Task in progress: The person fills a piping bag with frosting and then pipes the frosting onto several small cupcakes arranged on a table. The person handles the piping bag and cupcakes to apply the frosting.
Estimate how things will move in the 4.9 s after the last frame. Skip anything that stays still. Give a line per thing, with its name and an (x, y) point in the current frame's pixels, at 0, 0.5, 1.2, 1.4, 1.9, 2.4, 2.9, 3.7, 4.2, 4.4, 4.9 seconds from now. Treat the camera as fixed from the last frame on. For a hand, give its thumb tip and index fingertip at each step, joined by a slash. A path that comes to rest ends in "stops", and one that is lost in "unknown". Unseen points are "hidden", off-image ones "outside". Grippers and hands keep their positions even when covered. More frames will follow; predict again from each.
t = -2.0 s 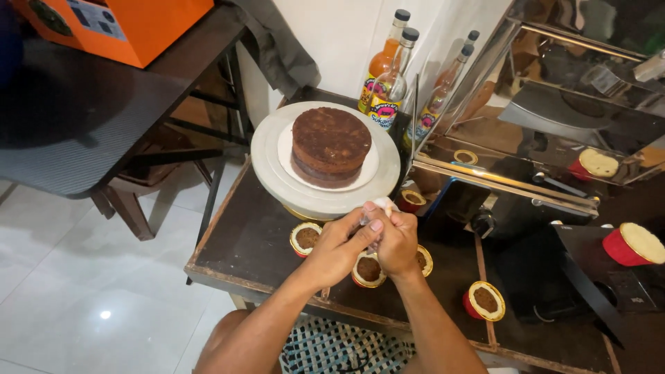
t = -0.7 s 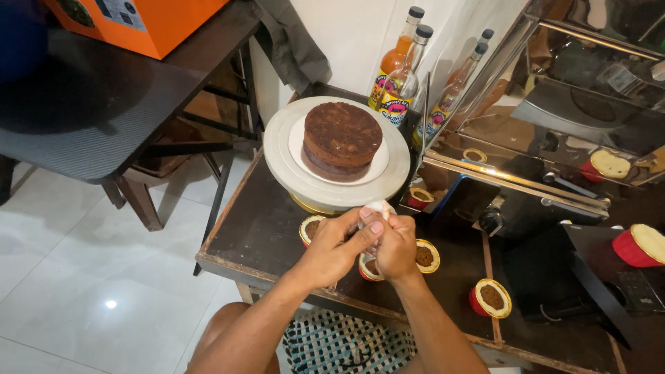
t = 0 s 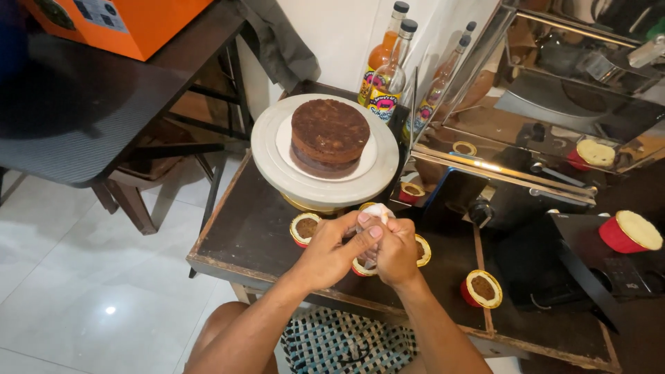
piping bag of cream frosting: (374, 223) (386, 225) (390, 220) (389, 218) (387, 211) (381, 207) (374, 208) (369, 215) (405, 216) (411, 226) (429, 219)
left hand: (385, 224)/(384, 233) (397, 229)/(394, 238) (401, 217)/(397, 230) (400, 213)/(398, 225) (391, 212)/(395, 212) (383, 208)/(389, 205) (378, 207)/(383, 202) (370, 216)/(373, 217) (390, 238)/(391, 219) (400, 246)/(402, 258) (417, 239)/(413, 250)
right hand: (364, 214)/(373, 249) (376, 216)/(387, 249) (384, 208)/(393, 242) (382, 206)/(392, 240) (379, 200)/(389, 231) (371, 195)/(378, 226) (365, 195)/(369, 225) (359, 204)/(368, 234) (436, 188)/(406, 207) (435, 192)/(408, 210) (441, 215)/(395, 212)

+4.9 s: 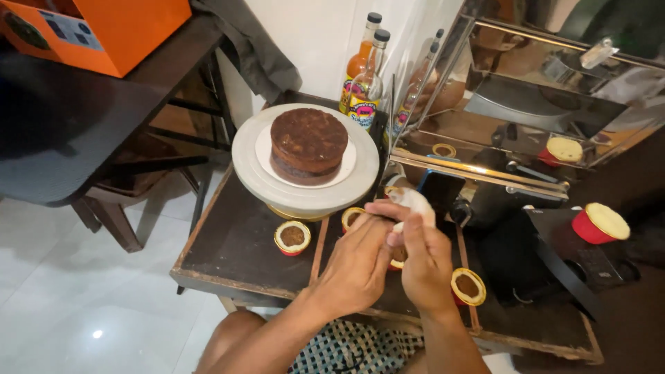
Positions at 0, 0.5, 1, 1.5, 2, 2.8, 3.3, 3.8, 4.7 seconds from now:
piping bag of cream frosting: (405, 218) (436, 237) (411, 238) (392, 233) (395, 214) (359, 214) (355, 214) (351, 213) (348, 218)
left hand: (393, 239)/(392, 250) (419, 257)/(417, 278) (400, 259)/(401, 272) (383, 247)/(381, 263) (376, 252)/(377, 271) (368, 225)/(367, 198) (366, 222)/(366, 201) (360, 223)/(360, 203) (358, 225)/(357, 214)
right hand: (416, 214)/(373, 214) (444, 216)/(415, 227) (440, 199)/(414, 231) (410, 198)/(396, 224) (411, 207)/(399, 235) (358, 200)/(362, 236) (353, 198)/(355, 233) (349, 200)/(352, 233) (344, 204)/(350, 236)

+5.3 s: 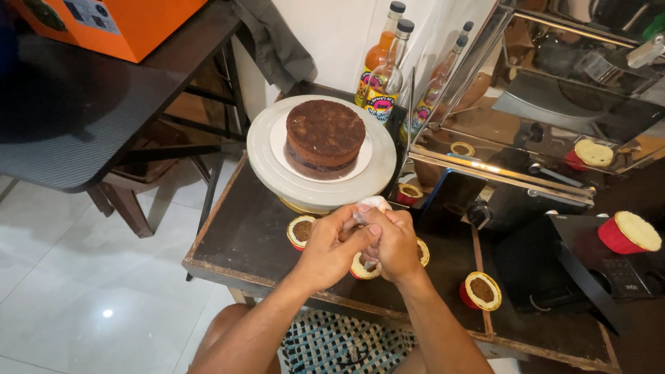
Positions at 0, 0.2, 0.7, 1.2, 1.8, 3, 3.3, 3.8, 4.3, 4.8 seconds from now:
piping bag of cream frosting: (369, 219) (370, 220) (377, 218) (378, 214) (374, 208) (395, 214) (380, 213) (373, 211) stops
left hand: (380, 228)/(379, 216) (381, 229)/(381, 216) (387, 229)/(389, 216) (391, 225)/(392, 210) (386, 219)/(388, 199) (383, 244)/(394, 219) (391, 233)/(394, 207) (383, 229)/(385, 207) (379, 226)/(381, 212) (379, 228)/(383, 214)
right hand: (362, 205)/(372, 237) (364, 207)/(375, 238) (372, 207)/(383, 238) (373, 203)/(383, 235) (370, 197)/(378, 228) (404, 203)/(414, 239) (379, 199)/(387, 237) (366, 199)/(374, 234) (362, 200)/(369, 233) (361, 203)/(371, 235)

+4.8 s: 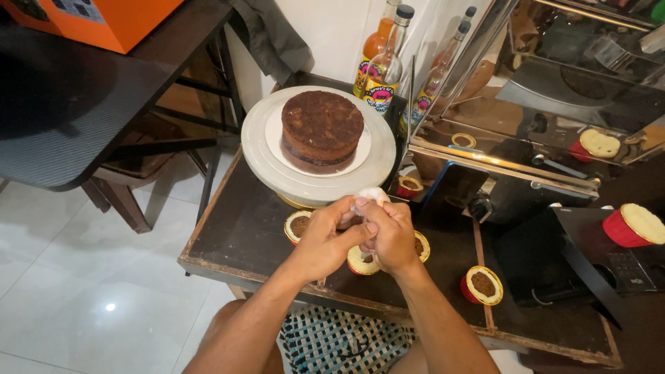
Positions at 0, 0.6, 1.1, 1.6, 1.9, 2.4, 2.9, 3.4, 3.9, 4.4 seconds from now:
piping bag of cream frosting: (369, 209) (372, 211) (371, 209) (374, 207) (373, 209) (370, 209) (371, 209) (488, 258) outside outside
cupcake in red cup: (363, 262) (363, 262) (363, 262) (363, 262) (363, 262) (363, 262) (363, 262) (367, 260) (488, 301) (628, 231)
left hand: (377, 224)/(382, 209) (380, 226)/(385, 215) (380, 225)/(387, 208) (382, 225)/(387, 201) (379, 224)/(384, 203) (376, 226)/(382, 208) (377, 231)/(379, 202) (365, 280)/(361, 228) (487, 316)/(468, 251) (618, 249)/(607, 184)
right hand: (359, 198)/(369, 231) (364, 201)/(375, 233) (366, 198)/(374, 230) (368, 196)/(375, 228) (365, 197)/(372, 229) (363, 200)/(371, 230) (369, 198)/(376, 228) (485, 247)/(464, 251) outside outside

